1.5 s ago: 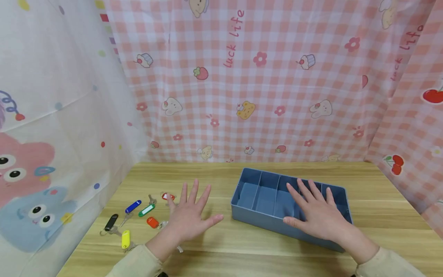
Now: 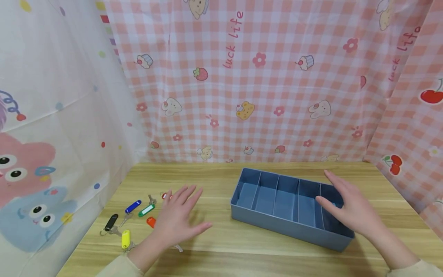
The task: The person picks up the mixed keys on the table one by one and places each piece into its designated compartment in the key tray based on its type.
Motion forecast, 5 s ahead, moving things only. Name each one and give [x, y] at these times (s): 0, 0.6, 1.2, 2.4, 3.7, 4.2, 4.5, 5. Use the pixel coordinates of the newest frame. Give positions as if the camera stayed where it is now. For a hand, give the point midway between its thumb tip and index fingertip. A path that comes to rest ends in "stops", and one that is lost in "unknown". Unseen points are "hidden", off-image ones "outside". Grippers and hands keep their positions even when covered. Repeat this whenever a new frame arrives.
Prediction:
blue five-compartment tray: [289, 209] [289, 209] [289, 209] [289, 209] [262, 208] [255, 208] [252, 209] [249, 210]
left hand: [207, 203] [198, 207] [188, 206] [165, 204] [130, 202] [121, 206] [118, 208] [114, 210]
right hand: [315, 182] [333, 185] [342, 188] [338, 198] [307, 191] [299, 191] [297, 191] [292, 190]

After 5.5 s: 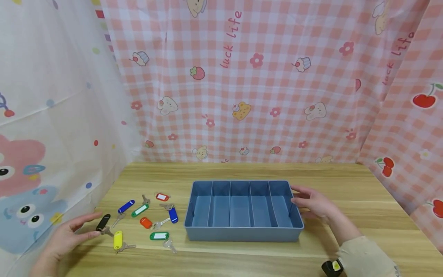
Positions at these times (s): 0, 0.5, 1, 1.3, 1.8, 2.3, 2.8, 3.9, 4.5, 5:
key with black tag: [104, 225] [104, 225] [104, 225] [104, 225] [104, 224] [105, 225] [105, 225] [104, 216] [115, 215] [131, 210]
left hand: [106, 218] [108, 222] [106, 224] [107, 224] [108, 224] [109, 225] [108, 226] [109, 212] [120, 202] [135, 197]

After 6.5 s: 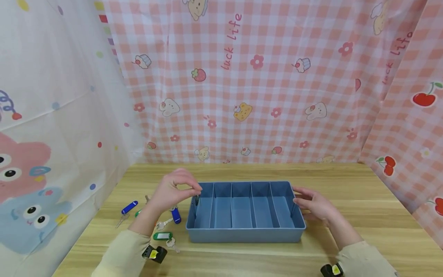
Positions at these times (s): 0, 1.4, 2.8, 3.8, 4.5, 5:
key with black tag: [197, 199] [253, 199] [282, 199] [284, 218] stops
left hand: [200, 188] [257, 188] [287, 188] [287, 185] [278, 186] [272, 188]

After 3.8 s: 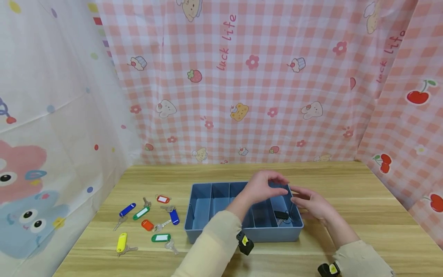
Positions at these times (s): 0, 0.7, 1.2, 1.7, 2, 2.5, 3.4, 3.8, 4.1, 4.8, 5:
left hand: [284, 185] [275, 186] [269, 187] [259, 190] [252, 192] [232, 188] [189, 186] [175, 185] [165, 187] [144, 187] [137, 187]

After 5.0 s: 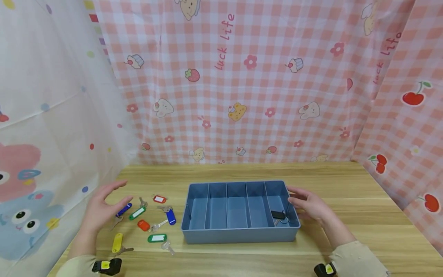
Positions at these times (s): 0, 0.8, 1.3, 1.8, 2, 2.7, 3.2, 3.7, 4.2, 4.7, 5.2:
left hand: [133, 187] [124, 193] [124, 203] [125, 208] [125, 208] [126, 211] [127, 215] [127, 213] [125, 208] [126, 203] [127, 198]

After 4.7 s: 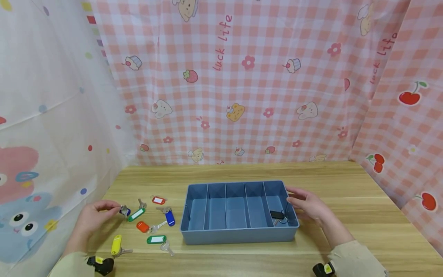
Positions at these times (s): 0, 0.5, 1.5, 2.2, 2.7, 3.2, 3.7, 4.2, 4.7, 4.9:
key with long blue tag: [125, 211] [126, 206] [138, 200] [151, 194] [164, 190] [177, 188] [191, 186] [208, 186] [223, 187] [229, 187]
left hand: [124, 204] [126, 199] [136, 192] [149, 188] [161, 184] [173, 181] [188, 179] [204, 179] [219, 179] [225, 179]

